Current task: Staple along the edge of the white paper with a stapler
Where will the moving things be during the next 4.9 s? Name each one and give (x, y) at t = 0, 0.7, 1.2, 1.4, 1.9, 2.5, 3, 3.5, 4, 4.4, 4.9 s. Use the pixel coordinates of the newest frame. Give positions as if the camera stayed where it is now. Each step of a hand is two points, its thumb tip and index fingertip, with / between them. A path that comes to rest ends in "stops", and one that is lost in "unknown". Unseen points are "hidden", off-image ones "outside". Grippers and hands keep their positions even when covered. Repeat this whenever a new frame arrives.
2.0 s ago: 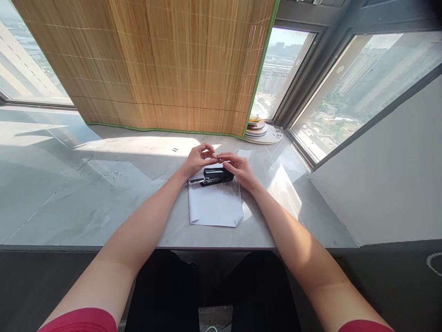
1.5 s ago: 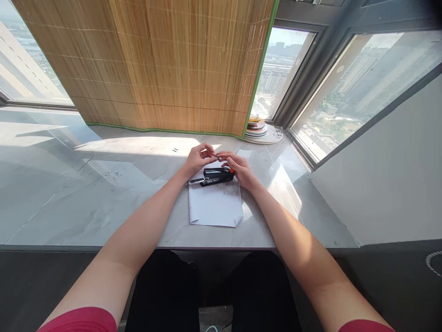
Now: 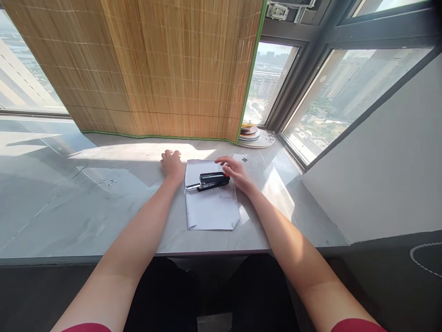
black stapler: (213, 180) (222, 166) (224, 166) (224, 165) (223, 166) (229, 165) (221, 171) (221, 168) (221, 170) (219, 172) (218, 174)
small strip of staples: hidden (194, 148) (209, 160) hidden hidden hidden hidden hidden hidden hidden hidden
left hand: (184, 163)/(184, 158) (192, 151)/(194, 153) (207, 160)/(210, 161) (207, 160)/(211, 157) (212, 166)/(211, 165) (209, 162)/(208, 160) (213, 173)/(213, 164) (213, 169)/(209, 163) (211, 158)/(208, 161) stops
right hand: (221, 166)/(215, 163) (219, 169)/(220, 163) (221, 169)/(221, 162) (221, 168)/(221, 162) (221, 169)/(221, 163) (226, 167)/(227, 161) (218, 175)/(218, 166) (218, 171)/(218, 163) (217, 173)/(218, 165) (216, 175)/(217, 166) (215, 178)/(215, 169)

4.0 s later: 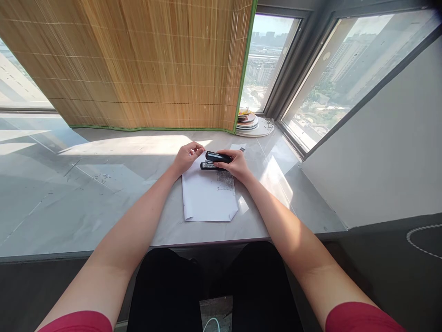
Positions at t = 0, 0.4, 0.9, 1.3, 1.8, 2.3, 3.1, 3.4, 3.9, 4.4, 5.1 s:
black stapler: (217, 160) (215, 163) (215, 165) (215, 165) (214, 165) (214, 166) (235, 168) (252, 169) (245, 171) (177, 176) (179, 175)
white paper: (209, 189) (209, 189) (209, 189) (209, 189) (209, 189) (209, 189) (227, 187) (242, 188) (236, 190) (165, 200) (159, 202)
left hand: (206, 148)/(204, 152) (205, 149)/(203, 152) (205, 150)/(204, 153) (206, 151)/(204, 154) (206, 151)/(204, 153) (206, 151)/(204, 153) (193, 142)/(195, 149) (194, 142)/(196, 149) (190, 141)/(192, 149) (115, 170)/(118, 180) (118, 182)/(123, 187)
right hand: (213, 164)/(214, 156) (212, 167)/(213, 157) (211, 169)/(211, 160) (211, 170)/(211, 161) (211, 170)/(211, 161) (211, 170)/(211, 161) (231, 172)/(232, 162) (257, 159)/(252, 155) (233, 162)/(226, 152) (167, 165)/(164, 157) (177, 162)/(172, 150)

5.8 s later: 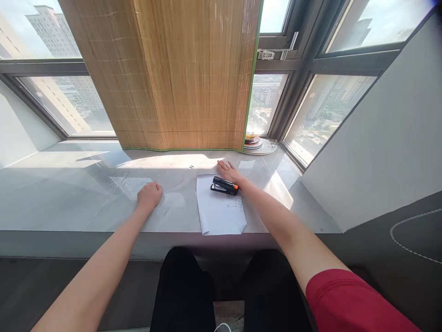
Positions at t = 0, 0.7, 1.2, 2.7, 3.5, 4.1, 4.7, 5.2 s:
black stapler: (225, 185) (223, 184) (245, 173) (253, 197) (247, 195) (244, 196) (235, 195) (234, 196)
left hand: (157, 187)/(158, 191) (157, 186)/(158, 191) (157, 187)/(158, 191) (225, 205)/(225, 192) (228, 215)/(238, 208) stops
right hand: (217, 176)/(215, 165) (220, 190)/(223, 180) (246, 172)/(249, 168) (251, 199)/(249, 192) (250, 200)/(242, 188) (245, 198)/(236, 188) (239, 197)/(228, 187) (237, 197)/(228, 188)

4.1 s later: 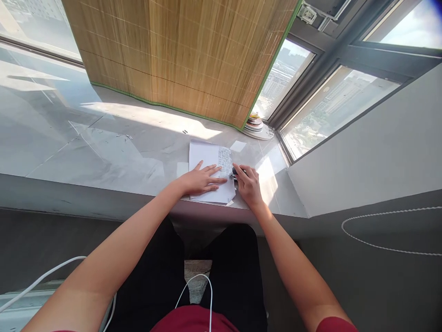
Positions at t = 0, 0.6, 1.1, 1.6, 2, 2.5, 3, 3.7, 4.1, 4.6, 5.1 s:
black stapler: (236, 173) (227, 171) (225, 171) (224, 171) (224, 171) (225, 172) (231, 168) (237, 167) (240, 168) (250, 167) (232, 162)
right hand: (238, 175)/(232, 164) (232, 173)/(224, 160) (231, 173)/(223, 162) (231, 174)/(222, 164) (232, 174)/(222, 164) (231, 175)/(219, 167) (237, 171)/(229, 158) (239, 170)/(233, 158) (241, 169)/(237, 157) (245, 167)/(247, 163) (222, 162)/(224, 156)

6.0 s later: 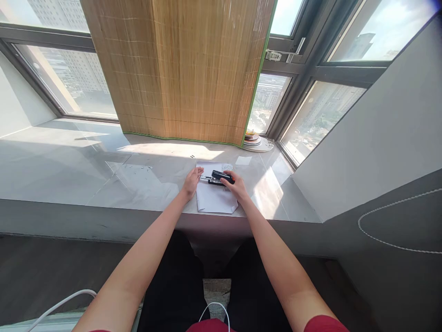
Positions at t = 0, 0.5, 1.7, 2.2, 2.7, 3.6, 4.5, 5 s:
black stapler: (221, 178) (208, 177) (221, 180) stops
left hand: (196, 167)/(202, 168) (196, 166)/(202, 169) (203, 169)/(206, 174) (211, 183)/(211, 188) (209, 175)/(199, 186) (190, 160)/(191, 161) (196, 176)/(200, 175) (201, 176)/(203, 178)
right hand: (224, 177)/(223, 173) (215, 185)/(205, 184) (222, 183)/(224, 179) (210, 186)/(202, 183) (246, 166)/(245, 167) (242, 174)/(243, 169) (243, 174)/(243, 170) (220, 188)/(222, 178)

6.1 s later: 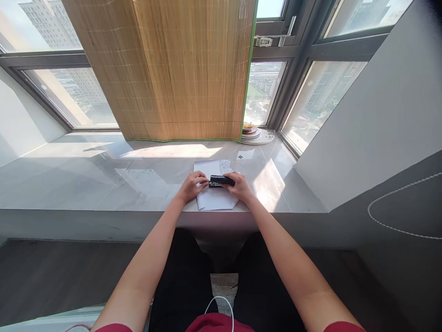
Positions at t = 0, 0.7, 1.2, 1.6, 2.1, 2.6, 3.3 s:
black stapler: (221, 181) (222, 180) (223, 178) (227, 176) (217, 185) (219, 179) (250, 182)
white paper: (215, 186) (215, 186) (215, 186) (215, 186) (215, 186) (215, 186) (244, 187)
left hand: (208, 183)/(209, 182) (208, 183)/(210, 181) (207, 181)/(208, 181) (204, 178)/(206, 178) (206, 184)/(207, 178) (195, 174)/(198, 174) (194, 175)/(196, 175)
right hand: (224, 185)/(221, 178) (224, 185)/(222, 177) (226, 183)/(224, 176) (228, 180)/(227, 173) (219, 187)/(218, 181) (221, 183)/(221, 175) (236, 165)/(235, 158)

